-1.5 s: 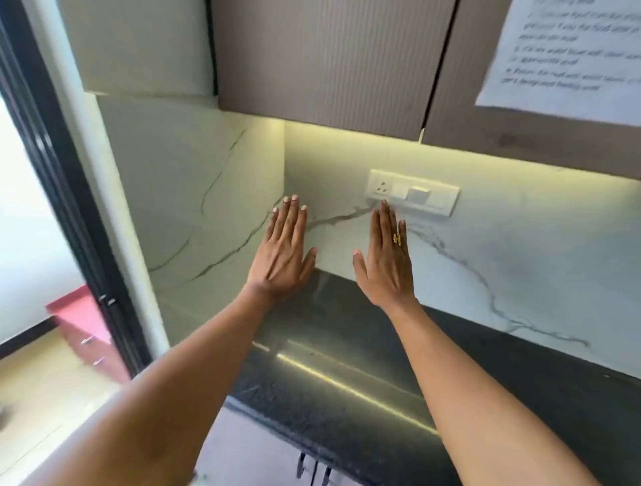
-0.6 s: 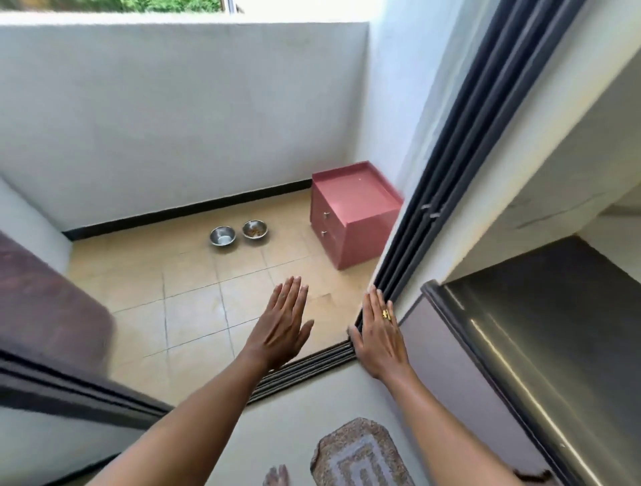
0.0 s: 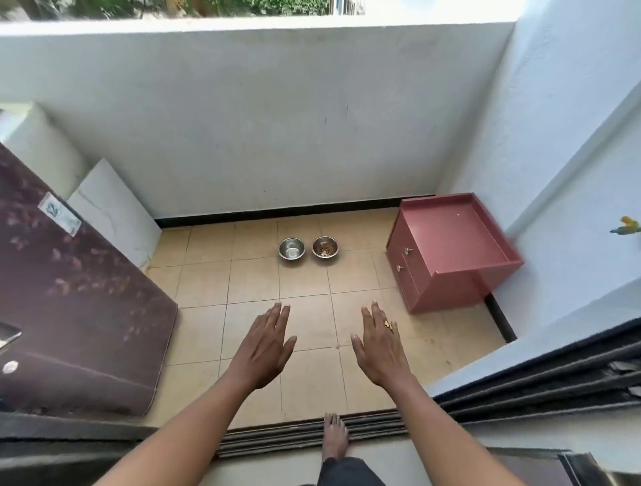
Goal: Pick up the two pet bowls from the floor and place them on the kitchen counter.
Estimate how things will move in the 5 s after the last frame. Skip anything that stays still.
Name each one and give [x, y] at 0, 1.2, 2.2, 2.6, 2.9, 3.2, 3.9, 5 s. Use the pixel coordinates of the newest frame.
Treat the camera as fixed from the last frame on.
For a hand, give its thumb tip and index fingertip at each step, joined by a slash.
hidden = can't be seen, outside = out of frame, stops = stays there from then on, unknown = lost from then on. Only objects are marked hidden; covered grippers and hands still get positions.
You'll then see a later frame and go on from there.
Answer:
steel water bowl: [291, 250] [291, 250] [292, 247] [295, 230] [299, 196] [299, 169] [321, 161] outside
steel bowl with kibble: [324, 248] [324, 248] [325, 251] [331, 248] [334, 199] [338, 173] [353, 196] outside
left hand: [293, 336]/[283, 310] [284, 205]/[277, 203] [283, 257]/[284, 257] [284, 238]/[286, 238] [284, 202]/[286, 203] [281, 174]/[284, 177] [308, 159]/[305, 158] outside/[546, 485]
right hand: [355, 333]/[366, 307] [330, 222]/[334, 218] [307, 289]/[307, 276] [313, 284]/[317, 271] [342, 206]/[346, 211] [350, 185]/[351, 189] [371, 232]/[363, 235] outside

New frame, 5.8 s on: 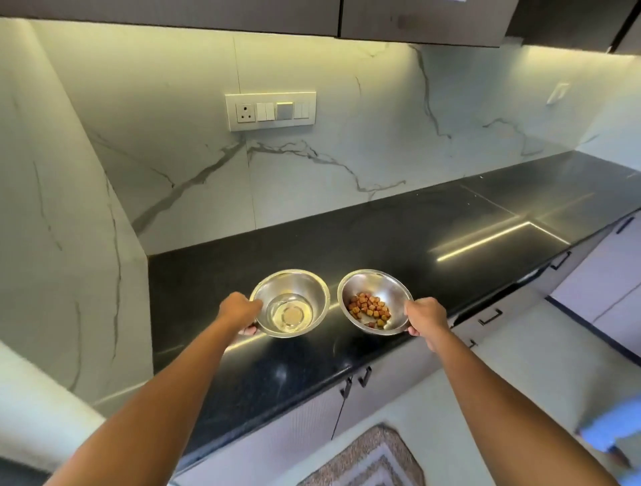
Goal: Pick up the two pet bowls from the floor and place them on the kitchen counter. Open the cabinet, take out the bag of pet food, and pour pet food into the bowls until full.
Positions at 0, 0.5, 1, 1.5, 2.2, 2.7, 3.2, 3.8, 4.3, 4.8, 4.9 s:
steel water bowl: [289, 304] [299, 284] [300, 291] [304, 286] stops
steel bowl with kibble: [376, 302] [362, 264] [361, 269] [360, 264] stops
brown cabinet door with instruction sheet: [426, 20] [426, 20] [426, 20] [426, 20] [426, 20] outside outside outside outside outside outside
left hand: [254, 307]/[254, 317] [272, 295]/[275, 303] [275, 306]/[279, 315] [282, 247]/[263, 246] [313, 81]/outside [311, 77]/[315, 2] [427, 33]/outside outside outside/[632, 70] [499, 54]/[490, 34] [475, 40]/[467, 22]
right hand: [410, 310]/[407, 316] [392, 255]/[390, 263] [388, 259]/[387, 264] [373, 221]/[377, 216] [357, 49]/outside [368, 8]/outside [468, 41]/outside outside outside [533, 71]/[523, 76] [521, 52]/[512, 59]

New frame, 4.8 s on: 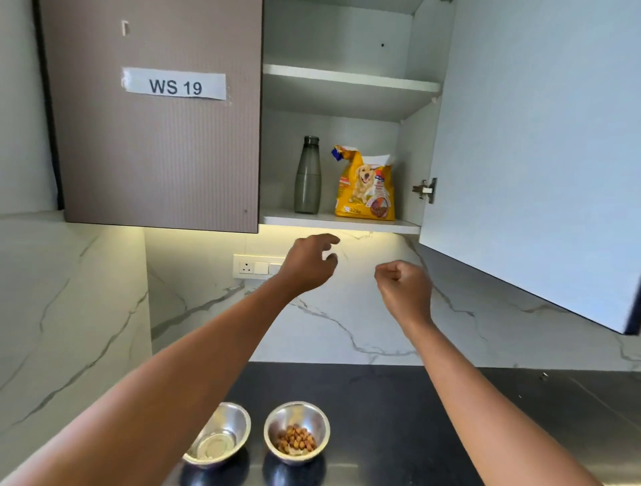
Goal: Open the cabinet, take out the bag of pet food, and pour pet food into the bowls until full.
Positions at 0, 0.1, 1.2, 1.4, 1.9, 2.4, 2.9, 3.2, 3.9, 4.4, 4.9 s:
yellow pet food bag: [365, 186] [365, 186] [367, 189] [368, 188] [371, 187] [365, 195] [248, 321] [169, 386] [142, 380] [196, 354] [230, 415]
left hand: [333, 256]/[337, 241] [317, 246]/[322, 233] [330, 206]/[333, 202] [331, 206]/[333, 203] [334, 205]/[333, 200] [349, 210]/[333, 198] [240, 343]/[228, 321] [159, 410]/[140, 390] [145, 405]/[117, 364] [175, 382]/[181, 352] [208, 420]/[220, 398]
right hand: [379, 271]/[375, 273] [370, 255]/[369, 259] [362, 184]/[384, 181] [362, 186]/[384, 183] [365, 184]/[391, 182] [359, 195]/[391, 189] [247, 328]/[280, 309] [166, 399]/[199, 366] [143, 378]/[169, 357] [203, 357]/[220, 332] [241, 415]/[250, 396]

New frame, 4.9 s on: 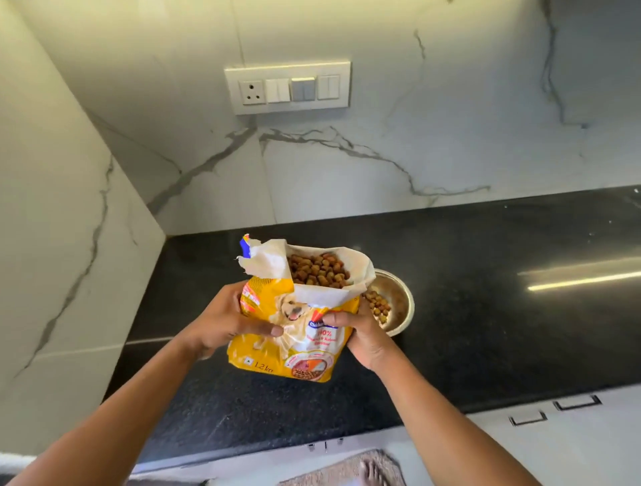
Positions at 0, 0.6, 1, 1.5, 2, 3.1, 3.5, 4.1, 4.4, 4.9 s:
yellow pet food bag: [299, 316] [319, 335] [327, 333] [322, 334] [316, 335] [315, 331] [318, 327] stops
left hand: [275, 331]/[279, 298] [304, 340]/[304, 309] [322, 337]/[311, 308] [313, 331]/[311, 305] [313, 329]/[308, 304] [322, 322]/[314, 301] [316, 319]/[316, 301] [335, 317]/[322, 296] [318, 314]/[321, 296] [338, 312]/[324, 292]
right hand: [320, 321]/[316, 285] [354, 328]/[342, 305] [361, 329]/[343, 314] [360, 326]/[343, 310] [357, 325]/[336, 312] [357, 321]/[338, 313] [362, 317]/[341, 307] [359, 322]/[341, 312] [358, 316]/[336, 311] [357, 318]/[335, 312]

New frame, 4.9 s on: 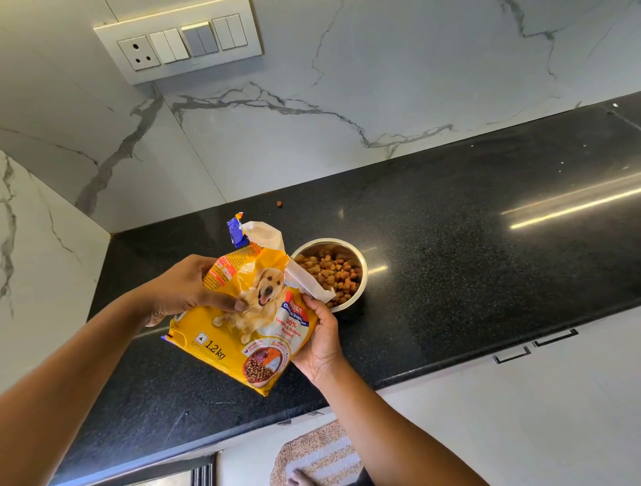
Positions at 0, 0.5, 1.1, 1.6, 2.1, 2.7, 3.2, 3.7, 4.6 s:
yellow pet food bag: [249, 312] [250, 311] [247, 315] [248, 318] [246, 313] [224, 251] outside hidden outside
left hand: [238, 307]/[249, 279] [237, 311]/[247, 281] [232, 313]/[242, 284] [226, 318]/[235, 286] [222, 329]/[223, 305] [168, 279]/[198, 226] outside unknown
right hand: [302, 297]/[283, 293] [304, 297]/[285, 293] [301, 297]/[282, 291] [300, 293]/[282, 289] [277, 280]/[271, 272] [249, 209]/[243, 188] unknown

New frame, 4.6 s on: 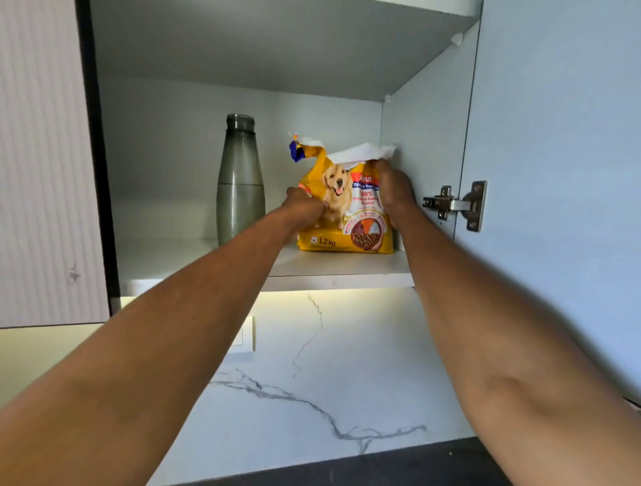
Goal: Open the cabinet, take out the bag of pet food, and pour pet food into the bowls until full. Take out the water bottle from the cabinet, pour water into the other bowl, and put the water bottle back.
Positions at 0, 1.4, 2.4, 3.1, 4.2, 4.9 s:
left hand: [327, 203]/[302, 196] outside outside outside outside outside
right hand: [376, 158]/[363, 184] outside outside outside outside outside

